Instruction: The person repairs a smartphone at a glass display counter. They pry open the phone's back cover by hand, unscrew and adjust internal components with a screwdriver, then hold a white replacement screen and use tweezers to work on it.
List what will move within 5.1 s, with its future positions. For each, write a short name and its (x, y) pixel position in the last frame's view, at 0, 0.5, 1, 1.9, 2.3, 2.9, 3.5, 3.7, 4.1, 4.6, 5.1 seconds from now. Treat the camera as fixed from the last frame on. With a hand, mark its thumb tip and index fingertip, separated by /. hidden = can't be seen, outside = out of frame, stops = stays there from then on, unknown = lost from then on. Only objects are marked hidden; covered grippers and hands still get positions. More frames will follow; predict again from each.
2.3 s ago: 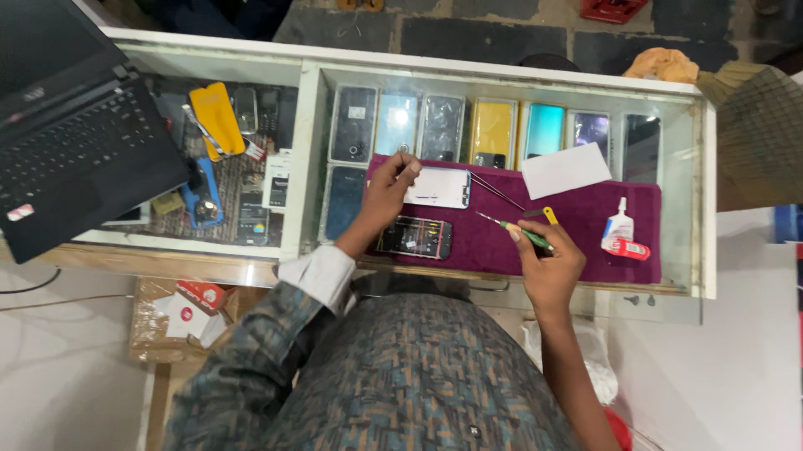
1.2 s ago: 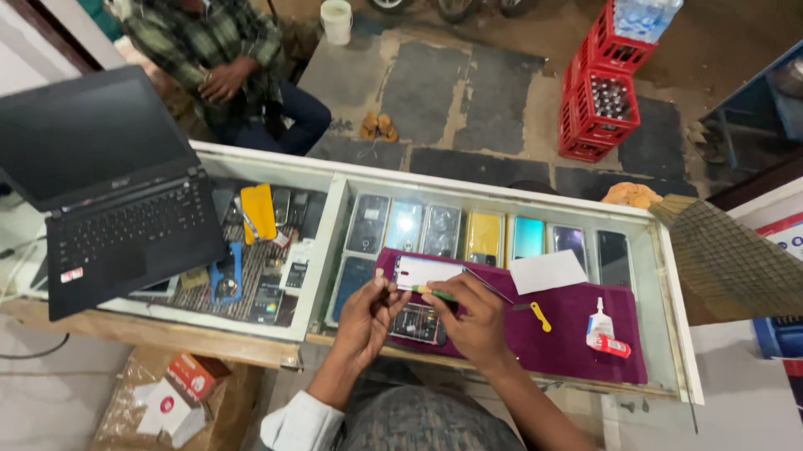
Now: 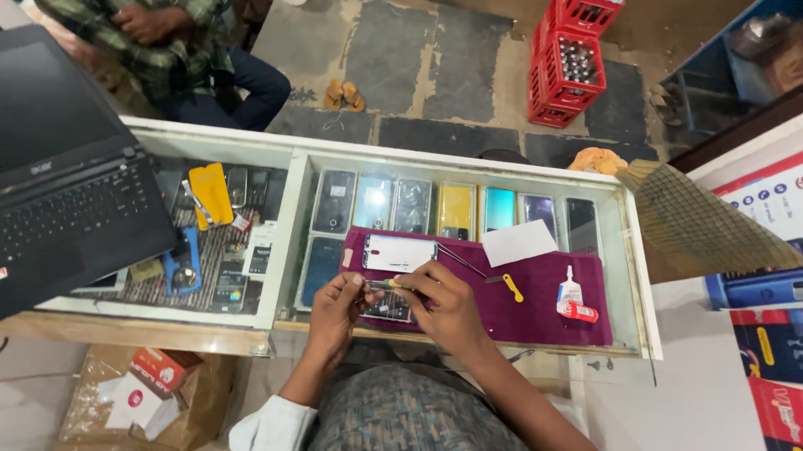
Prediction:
green-handled precision screwdriver: (394, 284) (391, 294) (394, 285) (360, 286) stops
left hand: (356, 276)/(364, 288) (352, 297)/(360, 305) (345, 297)/(341, 289) (364, 331)/(354, 290) (364, 331)/(356, 292) (367, 330)/(360, 290) (366, 323)/(355, 286) (361, 320)/(348, 280) stops
right hand: (397, 291)/(397, 278) (388, 301)/(389, 287) (389, 288)/(391, 278) (359, 293)/(361, 283) (357, 296)/(363, 288) (361, 294)/(366, 286) (364, 296)/(369, 283) (361, 295)/(368, 283) stops

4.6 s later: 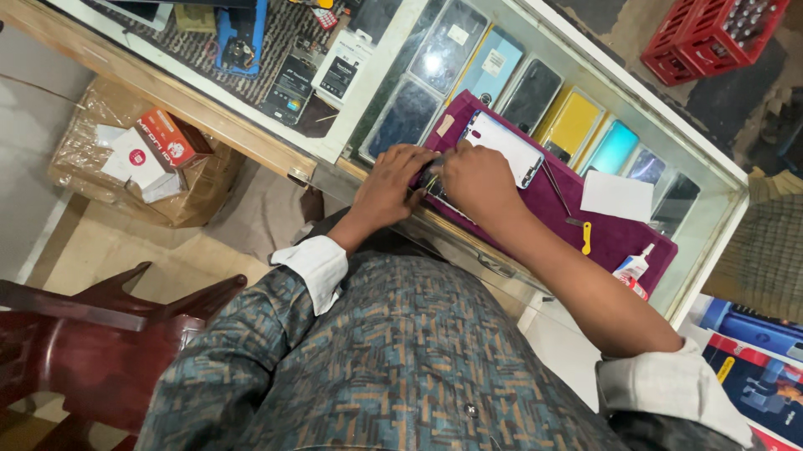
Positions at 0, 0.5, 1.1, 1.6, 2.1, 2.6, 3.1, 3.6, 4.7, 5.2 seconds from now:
green-handled precision screwdriver: (439, 168) (438, 165) (444, 165) (461, 175) (481, 185) (488, 194) (495, 200) (501, 205) (503, 218) (496, 218)
left hand: (421, 194)/(434, 153) (422, 194)/(433, 155) (421, 195)/(436, 154) (421, 190)/(433, 155) (413, 162)/(429, 165) (432, 171)/(442, 177) (433, 176)/(439, 180) (441, 188)/(444, 189) (453, 200)/(456, 204) (446, 197)/(450, 203)
right hand: (437, 174)/(451, 167) (440, 169)/(448, 165) (440, 174)/(453, 166) (453, 180)/(462, 172) (477, 182)/(480, 176) (487, 192)/(489, 187) (487, 198)/(492, 189) (496, 209)/(504, 197) (501, 221)/(512, 211) (493, 219)/(501, 211)

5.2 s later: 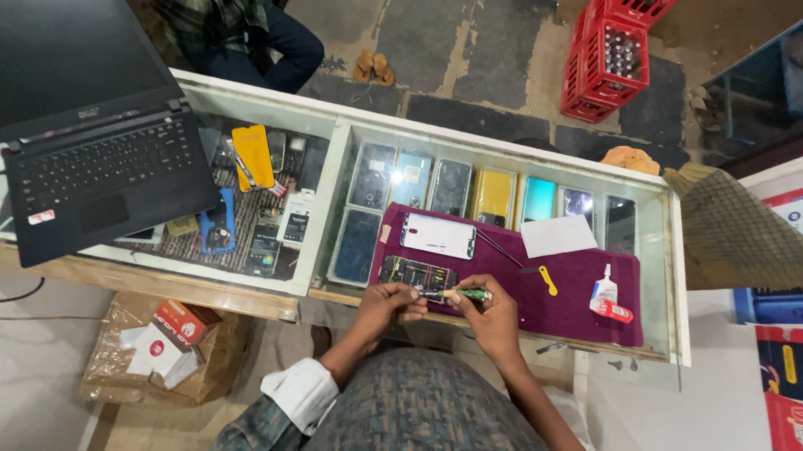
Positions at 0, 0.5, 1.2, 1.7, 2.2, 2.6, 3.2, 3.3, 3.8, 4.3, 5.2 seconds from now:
green-handled precision screwdriver: (457, 293) (439, 296) (443, 298) (433, 294) (426, 291) (427, 290) (434, 295) (438, 296) (461, 286) (433, 274) (424, 283)
left hand: (412, 291)/(419, 294) (396, 293)/(403, 298) (400, 294)/(407, 298) (391, 295)/(399, 300) (383, 292)/(392, 296) (385, 291)/(394, 295) (390, 296)/(399, 300) (393, 296)/(403, 300) (390, 301)/(395, 307) (369, 293)/(368, 283) (396, 297)/(414, 289)
right hand: (455, 295)/(459, 285) (437, 297)/(440, 289) (440, 300)/(445, 289) (431, 297)/(435, 287) (423, 294)/(427, 283) (423, 292)/(428, 281) (431, 296)/(435, 287) (435, 297)/(439, 287) (453, 288)/(466, 269) (429, 275)/(436, 251) (418, 288)/(417, 267)

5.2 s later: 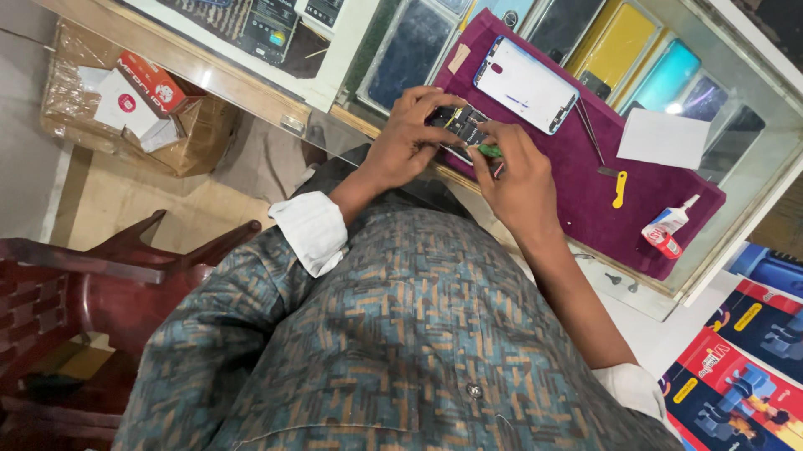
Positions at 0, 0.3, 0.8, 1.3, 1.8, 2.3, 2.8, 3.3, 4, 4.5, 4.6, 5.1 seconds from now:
green-handled precision screwdriver: (482, 149) (482, 147) (476, 145) (463, 145) (462, 145) (457, 144) (535, 142) (555, 134) (559, 141) (567, 150) (569, 151) (576, 156)
left hand: (432, 148)/(458, 148) (434, 145)/(459, 146) (432, 143)/(458, 144) (441, 137)/(464, 113) (443, 139)/(463, 117) (443, 139)/(463, 117) (440, 136)/(460, 114) (438, 133)/(456, 90) (508, 83)/(523, 96) (525, 99)/(532, 103) (525, 98)/(531, 103) (518, 106)/(524, 107)
right hand: (470, 152)/(483, 126) (470, 150)/(482, 122) (464, 151)/(474, 126) (461, 156)/(469, 145) (464, 157)/(474, 148) (459, 161)/(466, 153) (521, 143)/(532, 137) (549, 133)/(560, 128) (564, 142)/(560, 134) (569, 148)/(567, 141) (569, 149)/(570, 142) (573, 155)/(578, 147)

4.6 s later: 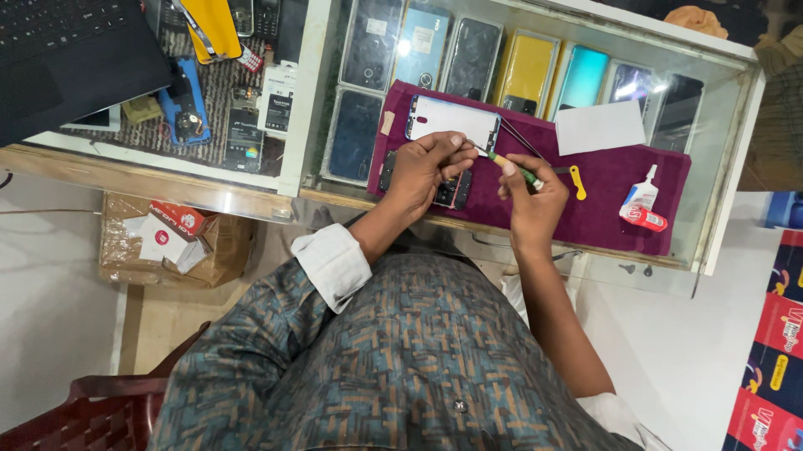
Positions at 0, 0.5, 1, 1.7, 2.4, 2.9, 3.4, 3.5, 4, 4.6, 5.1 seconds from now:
green-handled precision screwdriver: (509, 165) (511, 168) (515, 180) (514, 185) (503, 180) (441, 177) (413, 172) (413, 172) (410, 167) (408, 159) (407, 160)
left hand: (455, 137)/(465, 139) (451, 144)/(458, 144) (457, 158)/(461, 156) (453, 168)/(459, 167) (448, 187)/(451, 185) (373, 182)/(371, 183) (390, 191)/(388, 193) (392, 190)/(389, 192) (394, 185)/(401, 173) (386, 172)/(386, 168) (387, 167)/(385, 164)
right hand: (507, 164)/(508, 159) (507, 168)/(511, 161) (512, 181)/(519, 170) (513, 185)/(517, 175) (509, 181)/(510, 175) (438, 182)/(439, 172) (410, 176)/(416, 169) (411, 174)/(417, 167) (410, 170)/(416, 164) (406, 166)/(417, 153) (404, 162)/(418, 149)

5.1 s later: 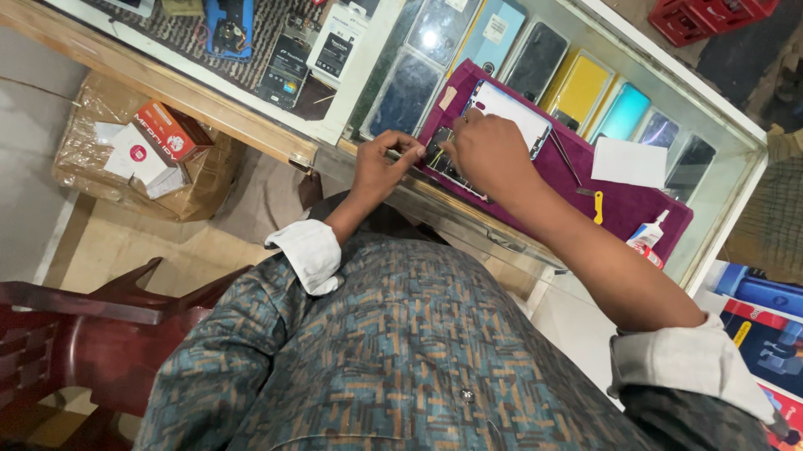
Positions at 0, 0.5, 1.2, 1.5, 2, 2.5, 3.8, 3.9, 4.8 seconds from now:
green-handled precision screwdriver: (447, 145) (447, 142) (449, 143) (447, 141) (449, 141) (472, 147) (466, 159) (470, 158) (452, 145)
left hand: (422, 147)/(420, 144) (419, 138)/(421, 136) (419, 136)/(420, 137) (415, 130)/(415, 142) (409, 124)/(414, 123) (413, 123)/(418, 127) (413, 144)/(422, 147) (410, 145)/(422, 150) (429, 187)/(442, 147)
right hand: (444, 147)/(462, 138) (442, 147)/(459, 138) (445, 146)/(464, 139) (445, 145)/(460, 136) (447, 144)/(458, 138) (465, 147)/(473, 137) (464, 159)/(468, 150) (465, 159)/(470, 150) (444, 148)/(455, 142)

